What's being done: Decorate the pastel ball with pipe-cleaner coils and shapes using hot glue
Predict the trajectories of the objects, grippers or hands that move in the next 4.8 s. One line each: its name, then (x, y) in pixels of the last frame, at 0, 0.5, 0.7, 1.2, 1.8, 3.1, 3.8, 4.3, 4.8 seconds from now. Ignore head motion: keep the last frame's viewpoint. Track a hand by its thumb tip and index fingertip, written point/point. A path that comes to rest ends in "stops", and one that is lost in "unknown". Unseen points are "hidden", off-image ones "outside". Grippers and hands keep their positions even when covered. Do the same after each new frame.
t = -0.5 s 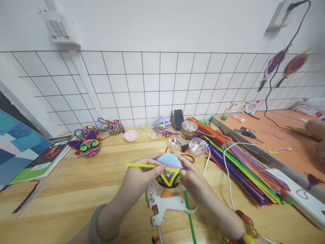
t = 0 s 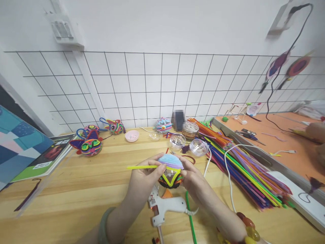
left hand: (167, 165)/(164, 168) (163, 164)/(162, 164) (163, 163)/(162, 164) (162, 162)/(161, 162) (161, 161)/(161, 159) (160, 162)/(167, 154) (158, 161)/(165, 154) (158, 161)/(165, 153) (158, 160)/(164, 151)

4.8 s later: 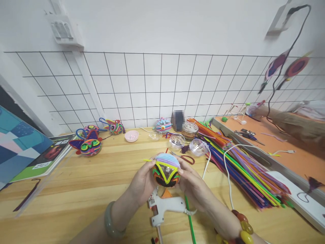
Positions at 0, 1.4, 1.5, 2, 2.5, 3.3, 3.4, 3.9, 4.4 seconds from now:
pastel ball with colorful pipe-cleaner coils: (167, 170) (166, 170) (166, 169) (143, 150) (135, 146) (135, 147) (136, 147) (141, 150) (146, 157)
yellow pipe cleaner: (156, 162) (157, 162) (156, 161) (135, 147) (128, 144) (128, 144) (128, 144) (132, 146) (135, 151)
left hand: (157, 160)/(164, 151) (158, 161)/(163, 151) (156, 160)/(164, 153) (133, 147)/(138, 142) (127, 144)/(132, 140) (128, 145)/(131, 142) (129, 145)/(132, 142) (132, 146)/(140, 140) (137, 148)/(144, 146)
right hand: (177, 168)/(171, 158) (180, 168)/(171, 156) (181, 167)/(171, 156) (182, 160)/(180, 157) (177, 164)/(180, 165) (173, 167)/(172, 171) (173, 167)/(170, 169) (172, 170)/(175, 175) (171, 173)/(174, 175)

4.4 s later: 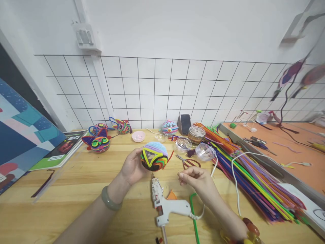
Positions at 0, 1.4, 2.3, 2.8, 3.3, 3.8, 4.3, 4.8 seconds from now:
pastel ball with colorful pipe-cleaner coils: (154, 157) (170, 173) (164, 165) (171, 171) (167, 166) (169, 168) (169, 167) (166, 164)
yellow pipe cleaner: (144, 150) (162, 164) (156, 155) (164, 163) (159, 157) (160, 159) (160, 158) (156, 155)
left hand: (145, 148)/(153, 146) (164, 161)/(172, 157) (155, 155)/(164, 154) (164, 160)/(173, 158) (160, 156)/(168, 155) (161, 157)/(170, 157) (161, 157)/(170, 156) (156, 155)/(166, 154)
right hand: (179, 174)/(181, 177) (181, 174)/(178, 159) (187, 167)/(185, 169) (181, 176)/(185, 176) (190, 165)/(189, 172) (184, 169)/(185, 176) (184, 179)/(182, 177) (193, 164)/(193, 172)

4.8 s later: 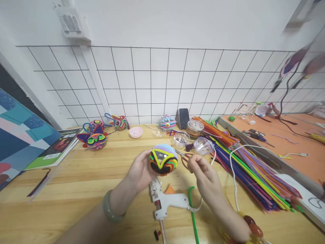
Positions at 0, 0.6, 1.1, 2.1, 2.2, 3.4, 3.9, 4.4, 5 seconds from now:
pastel ball with colorful pipe-cleaner coils: (163, 159) (158, 158) (164, 176) (161, 178) (161, 179) (166, 206) (178, 165) (173, 164) (167, 163)
yellow pipe cleaner: (153, 150) (149, 150) (161, 166) (158, 163) (159, 163) (173, 191) (188, 161) (184, 167) (180, 165)
left hand: (153, 151)/(163, 149) (149, 146)/(158, 143) (165, 164)/(167, 150) (158, 158)/(167, 156) (159, 159)/(168, 157) (176, 189)/(174, 165) (172, 167)/(161, 145) (182, 178)/(164, 148) (171, 163)/(163, 149)
right hand: (190, 159)/(191, 166) (186, 160)/(188, 157) (180, 168)/(181, 160) (180, 165)/(184, 163) (181, 165)/(184, 163) (170, 196)/(158, 178) (187, 159)/(177, 156) (184, 163)/(179, 150) (181, 164)/(176, 151)

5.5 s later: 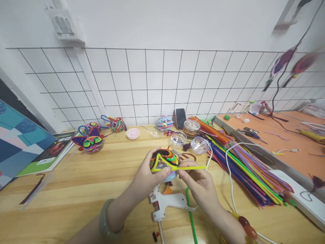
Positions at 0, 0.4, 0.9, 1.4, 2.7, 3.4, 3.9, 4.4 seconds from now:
pastel ball with colorful pipe-cleaner coils: (165, 165) (167, 166) (166, 166) (166, 165) (132, 139) (134, 141) (140, 144) (146, 147)
yellow pipe cleaner: (182, 169) (183, 169) (183, 170) (185, 178) (133, 124) (138, 128) (146, 132) (157, 140)
white hot glue gun: (164, 202) (164, 202) (164, 202) (164, 202) (162, 201) (167, 186) (185, 169) (185, 169)
left hand: (171, 167)/(163, 149) (176, 172)/(166, 150) (174, 171)/(166, 152) (172, 172)/(163, 148) (126, 133)/(132, 131) (130, 135)/(134, 133) (138, 140)/(141, 137) (147, 146)/(145, 135)
right hand: (179, 171)/(179, 169) (180, 170)/(181, 171) (181, 170)/(182, 172) (184, 183)/(183, 181) (168, 209)/(159, 195) (174, 189)/(163, 178) (177, 179)/(176, 189) (178, 178)/(179, 191)

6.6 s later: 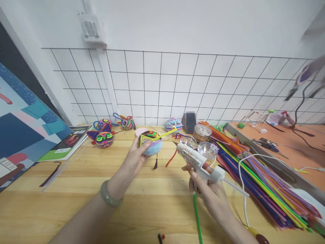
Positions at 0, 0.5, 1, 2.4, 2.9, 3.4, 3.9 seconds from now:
pastel ball with colorful pipe-cleaner coils: (151, 143) (147, 140) (169, 159) (179, 169) stops
yellow pipe cleaner: (160, 136) (157, 133) (184, 160) (194, 171) stops
white hot glue gun: (199, 165) (168, 188) (172, 192) stops
left hand: (151, 140)/(150, 133) (147, 137)/(145, 132) (172, 159)/(168, 145) (180, 168)/(179, 152) (181, 169)/(175, 147) (181, 170)/(180, 151) (181, 172)/(178, 151)
right hand: (192, 172)/(188, 179) (175, 199)/(167, 188) (191, 176)/(190, 170) (195, 170)/(196, 173) (196, 170)/(198, 172) (194, 170)/(198, 172) (194, 171)/(199, 173)

